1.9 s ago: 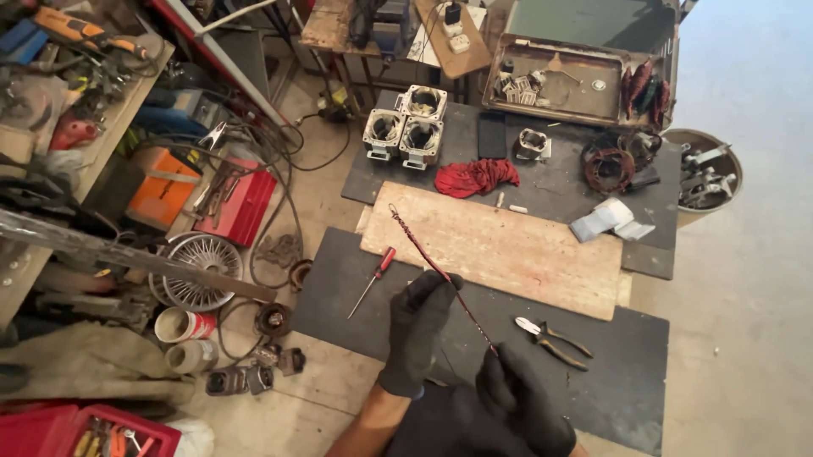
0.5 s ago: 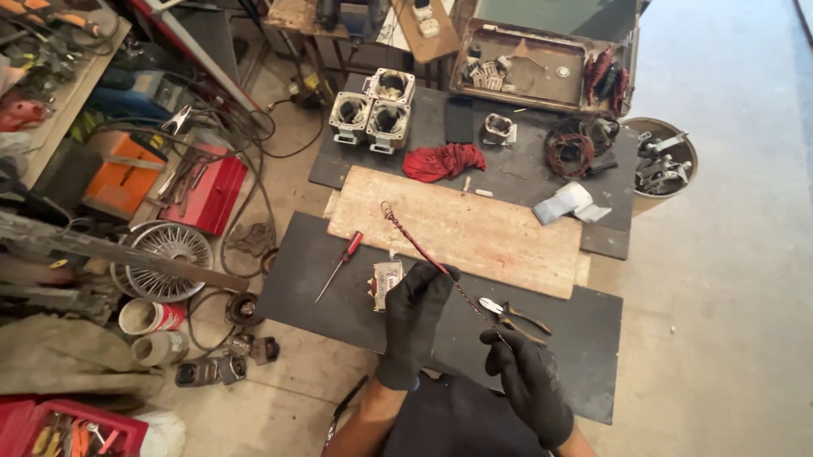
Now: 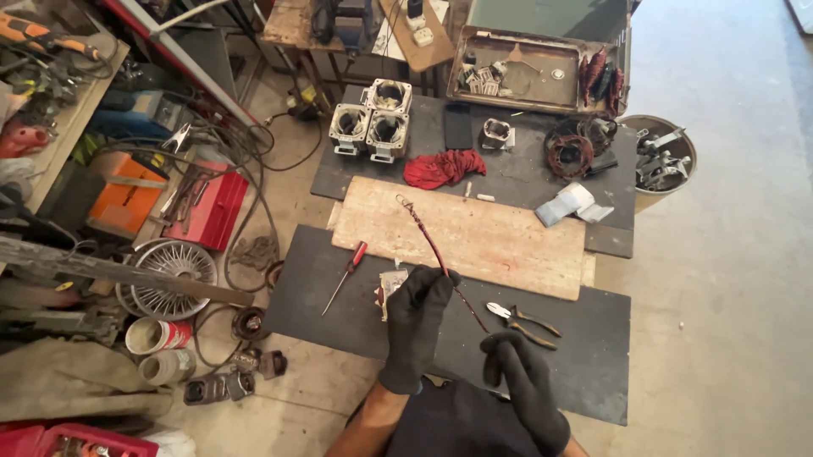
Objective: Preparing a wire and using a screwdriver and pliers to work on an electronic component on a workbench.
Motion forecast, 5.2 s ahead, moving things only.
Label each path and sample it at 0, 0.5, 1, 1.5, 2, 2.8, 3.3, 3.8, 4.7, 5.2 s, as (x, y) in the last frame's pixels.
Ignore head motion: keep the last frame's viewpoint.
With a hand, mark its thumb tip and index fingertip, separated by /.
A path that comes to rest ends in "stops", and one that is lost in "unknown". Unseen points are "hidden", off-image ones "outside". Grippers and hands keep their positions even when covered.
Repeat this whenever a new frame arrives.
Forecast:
right hand: (502, 343)/(483, 354) (507, 342)/(489, 350) (502, 341)/(499, 363) (498, 343)/(503, 380) (511, 335)/(490, 354) (490, 371)/(500, 380) (512, 330)/(528, 372) (510, 338)/(513, 372) (501, 336)/(512, 370) (503, 329)/(510, 359)

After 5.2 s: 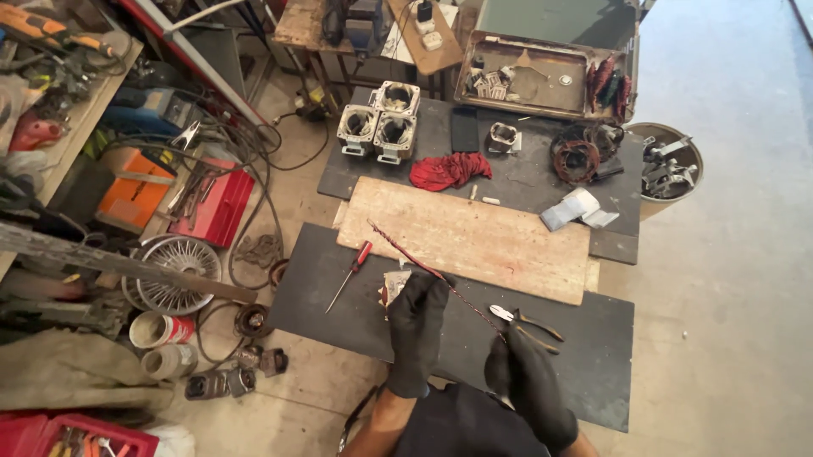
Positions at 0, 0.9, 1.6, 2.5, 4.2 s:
twisted copper wire bundle: (442, 278) (438, 280) (437, 279) (439, 277) (425, 280)
right hand: (506, 332)/(512, 362) (506, 332)/(511, 369) (501, 344)/(494, 350) (498, 337)/(502, 382) (470, 350)/(488, 380)

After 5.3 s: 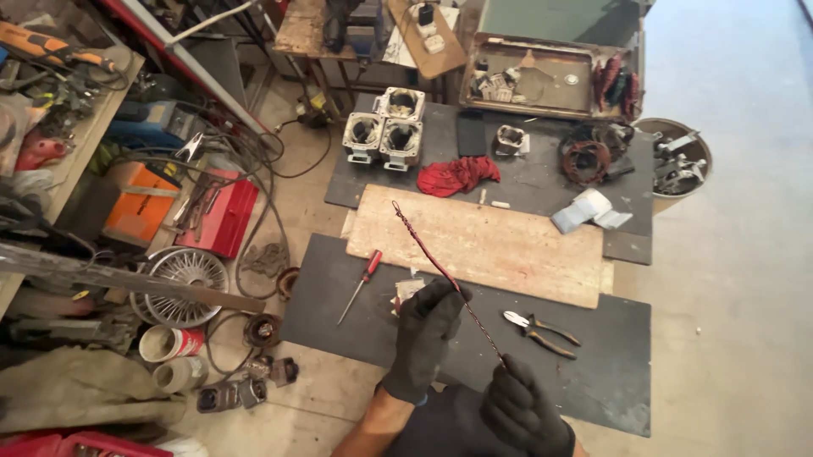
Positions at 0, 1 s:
twisted copper wire bundle: (453, 283) (496, 292)
left hand: (459, 293)/(469, 295) (504, 308)/(510, 306)
right hand: (505, 355)/(522, 393) (551, 366)/(545, 359)

